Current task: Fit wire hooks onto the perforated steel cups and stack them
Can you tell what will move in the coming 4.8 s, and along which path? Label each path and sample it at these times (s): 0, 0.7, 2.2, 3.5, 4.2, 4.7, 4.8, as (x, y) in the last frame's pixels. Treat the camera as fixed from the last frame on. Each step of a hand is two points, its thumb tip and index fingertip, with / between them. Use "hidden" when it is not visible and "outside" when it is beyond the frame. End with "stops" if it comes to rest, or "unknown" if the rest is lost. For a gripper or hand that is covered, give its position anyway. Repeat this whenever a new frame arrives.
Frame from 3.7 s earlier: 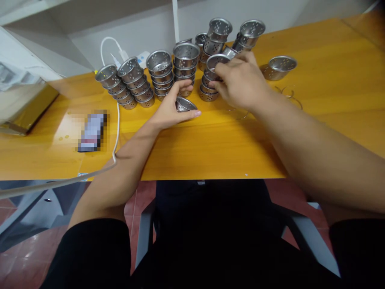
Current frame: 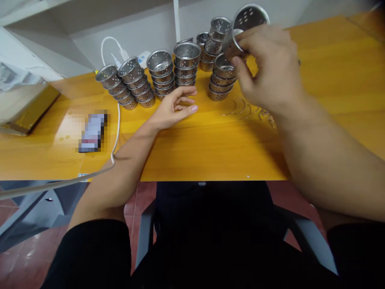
stack of perforated steel cups: (222, 79) (222, 79) (212, 76) (185, 76) (175, 69) (174, 66) (174, 66)
perforated steel cup: (245, 31) (228, 57) (216, 56) (187, 60) (175, 52) stops
stack of perforated steel cups: (186, 65) (186, 65) (186, 68) (155, 42) stops
stack of perforated steel cups: (162, 75) (162, 75) (162, 75) (162, 75) (157, 74) (151, 70) (150, 69)
left hand: (196, 110)/(196, 91) (194, 113)/(196, 95) (185, 105)/(185, 93) (191, 116)/(195, 106) (183, 106)/(184, 96) (182, 102)/(177, 90) (182, 103)/(177, 90)
right hand: (230, 67)/(219, 63) (219, 80)/(220, 76) (205, 91)/(213, 67) (188, 88)/(190, 83) (179, 87)/(182, 80) (180, 96)/(180, 89) (183, 89)/(184, 85)

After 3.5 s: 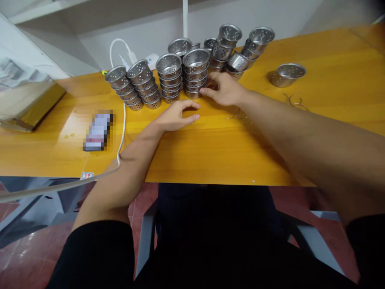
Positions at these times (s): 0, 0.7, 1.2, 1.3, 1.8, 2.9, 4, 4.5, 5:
stack of perforated steel cups: (195, 79) (185, 72) (185, 67) stops
perforated steel cup: (196, 63) (184, 55) stops
stack of perforated steel cups: (170, 78) (166, 75) (161, 71) stops
perforated steel cup: (238, 62) (238, 62) (238, 62) (238, 62) (236, 62) (191, 99) (196, 98) (186, 92) (182, 89)
perforated steel cup: (235, 73) (235, 73) (235, 73) (235, 73) (232, 74) (201, 113) (201, 111) stops
left hand: (197, 118)/(200, 108) (189, 108)/(190, 98) (188, 104)/(183, 92) (187, 104)/(182, 91) (186, 107)/(185, 95) (203, 114)/(194, 85) (201, 114)/(199, 89) (191, 95)/(181, 75) (187, 96)/(176, 80)
right hand: (195, 90)/(197, 86) (186, 89)/(188, 82) (186, 98)/(186, 91) (189, 91)/(190, 87) (227, 74)/(242, 59) (196, 120)/(196, 117) (205, 113)/(212, 107) (233, 105)/(237, 103) (207, 120)/(204, 116)

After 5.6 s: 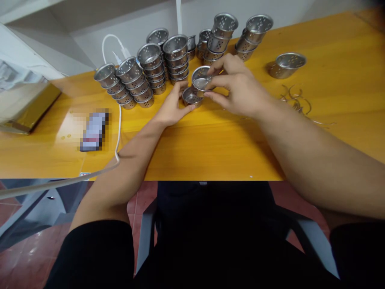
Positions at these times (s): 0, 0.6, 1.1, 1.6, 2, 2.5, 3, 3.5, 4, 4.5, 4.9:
perforated steel cup: (191, 96) hidden hidden hidden (196, 103) stops
perforated steel cup: (202, 80) (193, 89) (190, 89) (191, 89) (188, 87) (185, 87) (192, 87) (195, 92) (194, 92) (197, 94) (197, 94)
perforated steel cup: (287, 65) (287, 65) (287, 65) (287, 65) (287, 65) (287, 65) (287, 65) (287, 65) (287, 65) (284, 66) (235, 48)
left hand: (196, 109)/(190, 83) (195, 106)/(192, 72) (195, 105)/(191, 71) (196, 104)/(196, 71) (193, 102)/(191, 69) (192, 101)/(181, 68) (192, 102)/(186, 75) (194, 105)/(190, 80) (194, 109)/(186, 77) (191, 111)/(182, 74) (193, 109)/(182, 68)
right hand: (199, 97)/(198, 97) (187, 106)/(181, 95) (189, 109)/(184, 98) (191, 102)/(189, 98) (191, 97)/(186, 96) (224, 100)/(228, 99) (197, 100)/(194, 90) (197, 97)/(197, 99) (205, 85)/(203, 83) (264, 79)/(268, 65) (232, 71)/(233, 70)

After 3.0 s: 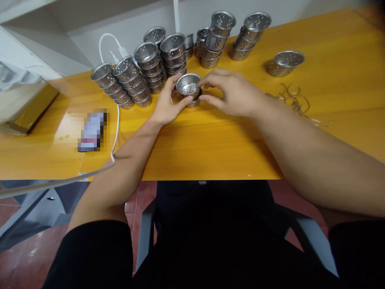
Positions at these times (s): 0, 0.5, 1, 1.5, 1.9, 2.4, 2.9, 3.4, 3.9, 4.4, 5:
perforated steel cup: (188, 87) (191, 92) (191, 92) (193, 93) stops
perforated steel cup: (286, 63) (286, 63) (286, 63) (282, 65) (232, 47) (190, 86) (187, 83) (188, 85) (185, 82) (188, 82) (192, 83)
left hand: (190, 101)/(184, 74) (193, 104)/(188, 80) (193, 108)/(184, 77) (190, 110)/(180, 73) (191, 108)/(180, 67) (195, 106)/(191, 68) (192, 102)/(189, 64) (194, 104)/(192, 66) (194, 98)/(183, 61) unknown
right hand: (195, 100)/(192, 90) (194, 97)/(195, 98) (203, 84)/(201, 82) (263, 78)/(266, 63) (230, 70)/(231, 69) (185, 110)/(178, 89) (185, 104)/(183, 95) (182, 104)/(183, 88) (202, 78)/(207, 78) (224, 95)/(225, 90) (197, 90)/(197, 92)

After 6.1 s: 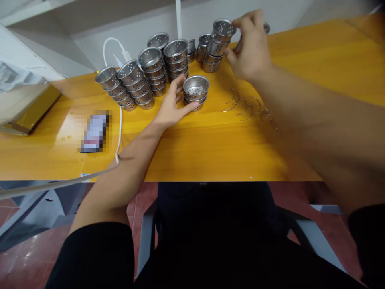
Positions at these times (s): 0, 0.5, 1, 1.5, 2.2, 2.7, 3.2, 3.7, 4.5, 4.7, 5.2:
perforated steel cup: (223, 31) (226, 18) (199, 61) (190, 80) (196, 94) (184, 84) (182, 72) (202, 70) (197, 79) (198, 76) (202, 73)
perforated steel cup: (217, 47) (217, 39) (184, 87) (177, 93) (182, 101) (172, 92) (171, 88) (178, 90) (171, 80) (173, 81) (184, 92)
left hand: (193, 107)/(184, 74) (194, 105)/(183, 70) (198, 101)/(182, 49) (196, 108)/(189, 65) (197, 120)/(199, 78) (190, 107)/(183, 70) (184, 93)/(174, 61) (191, 110)/(175, 60) (184, 94)/(164, 59) (188, 96)/(167, 64) (190, 111)/(187, 82)
right hand: (227, 47)/(228, 22) (225, 39)/(225, 29) (199, 85)/(200, 92) (192, 114)/(199, 103) (203, 119)/(209, 105) (214, 92)/(220, 90) (222, 84)/(219, 74) (198, 90)/(186, 79) (187, 97)/(180, 91) (189, 95)/(180, 81) (197, 109)/(179, 87)

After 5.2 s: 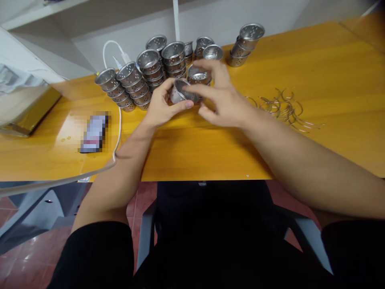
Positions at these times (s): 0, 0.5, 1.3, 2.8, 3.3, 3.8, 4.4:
perforated steel cup: (198, 76) (198, 76) (198, 76) (178, 89) (179, 90) hidden hidden
perforated steel cup: (181, 92) (184, 97) (184, 96) (175, 74) (177, 76) (160, 72) (156, 74)
left hand: (188, 112)/(185, 83) (188, 122)/(190, 93) (188, 119)/(188, 85) (182, 85)/(169, 58) (181, 85)/(171, 56) (192, 98)/(198, 85) (193, 116)/(195, 105)
right hand: (195, 109)/(177, 88) (192, 120)/(182, 115) (194, 105)/(199, 101) (186, 107)/(188, 67) (182, 108)/(181, 68) (183, 124)/(173, 107) (218, 79)/(217, 64)

